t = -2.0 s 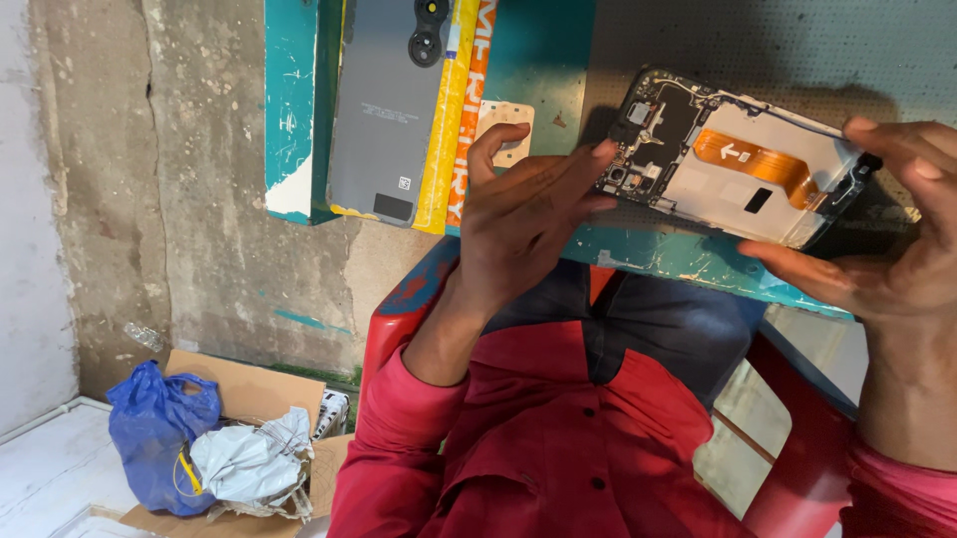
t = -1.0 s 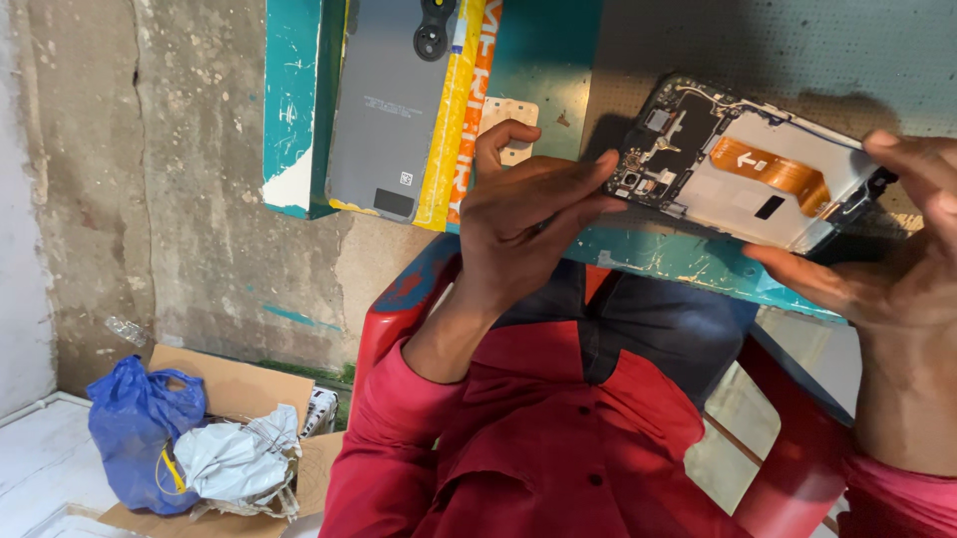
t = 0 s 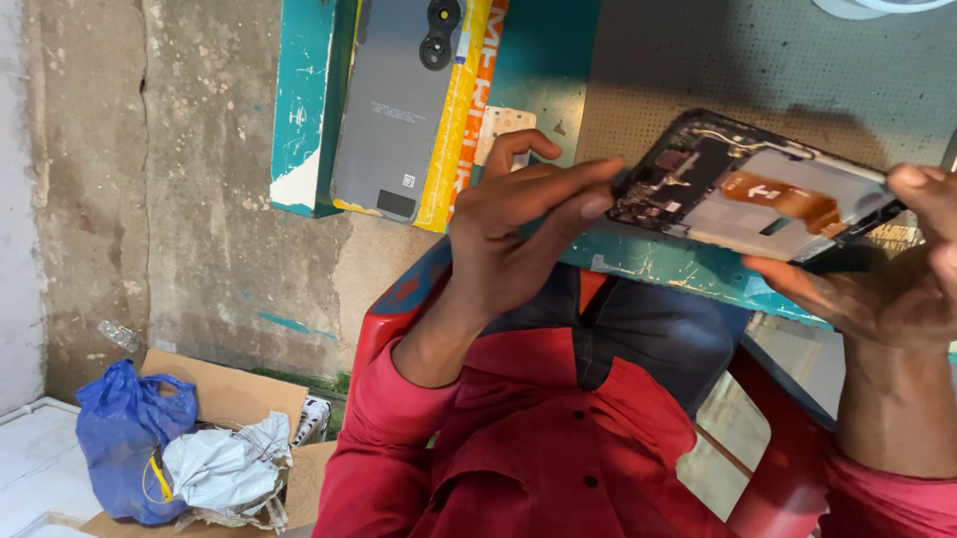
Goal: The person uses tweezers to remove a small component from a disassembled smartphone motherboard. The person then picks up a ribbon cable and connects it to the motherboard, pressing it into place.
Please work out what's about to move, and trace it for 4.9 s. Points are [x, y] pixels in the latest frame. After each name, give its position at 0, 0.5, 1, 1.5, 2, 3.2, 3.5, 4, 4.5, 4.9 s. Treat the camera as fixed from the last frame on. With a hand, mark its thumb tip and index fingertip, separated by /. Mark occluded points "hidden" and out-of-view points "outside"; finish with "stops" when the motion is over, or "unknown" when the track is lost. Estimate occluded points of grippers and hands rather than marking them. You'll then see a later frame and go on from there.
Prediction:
disassembled smartphone with orange ribbon cable: [755, 188] [762, 211] [758, 216] [761, 223] [753, 219] [747, 177] [752, 166] [753, 169] [756, 159] [704, 238]
left hand: [611, 208]/[616, 167] [635, 220]/[633, 224] [626, 237]/[640, 241] [646, 239]/[650, 247] [622, 213]/[634, 220] [640, 170]/[662, 144] [642, 157]/[660, 135] [638, 148]/[661, 126] [636, 134]/[672, 124] [665, 241]/[690, 225]
right hand: [747, 255]/[922, 257] [750, 253]/[928, 266] [761, 250]/[909, 213] [754, 252]/[944, 265] [742, 249]/[941, 281] [730, 254]/outside [737, 276]/outside [749, 286]/outside [747, 282]/outside [719, 345]/[898, 299]

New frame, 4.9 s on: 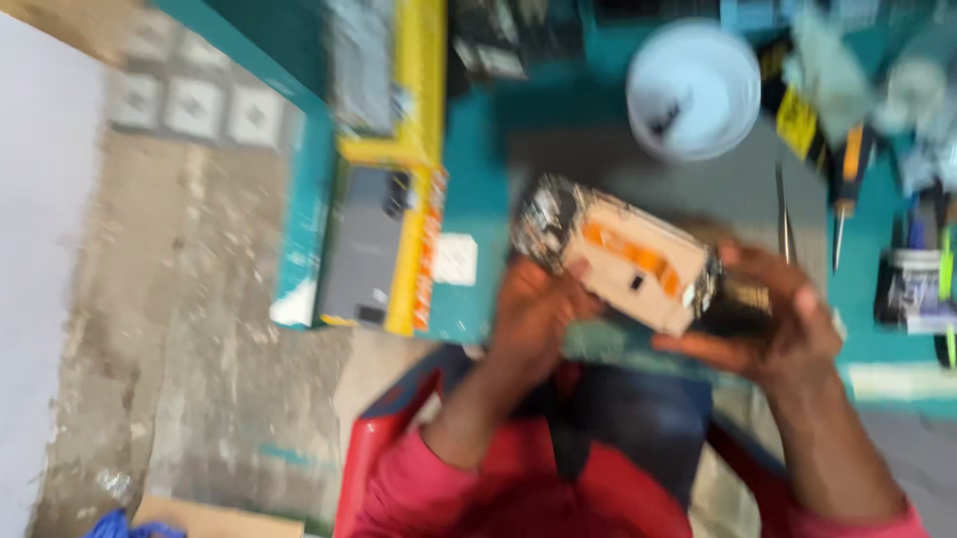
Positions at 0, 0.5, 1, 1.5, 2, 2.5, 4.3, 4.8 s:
disassembled smartphone with orange ribbon cable: [616, 254] [602, 295] [603, 234] [588, 162] [587, 166] [583, 168] [566, 152] [570, 149]
left hand: [581, 264]/[603, 245] [617, 306]/[621, 287] [613, 254]/[617, 232] [625, 200]/[621, 166] [559, 210]/[578, 186] [552, 233]/[565, 190] unknown
right hand: [668, 348]/[779, 274] [637, 374]/[712, 329] [636, 311]/[750, 245] [620, 267]/[787, 237] [624, 264]/[780, 220] [629, 243]/[727, 138] [635, 213]/[707, 95] [638, 212]/[724, 86]

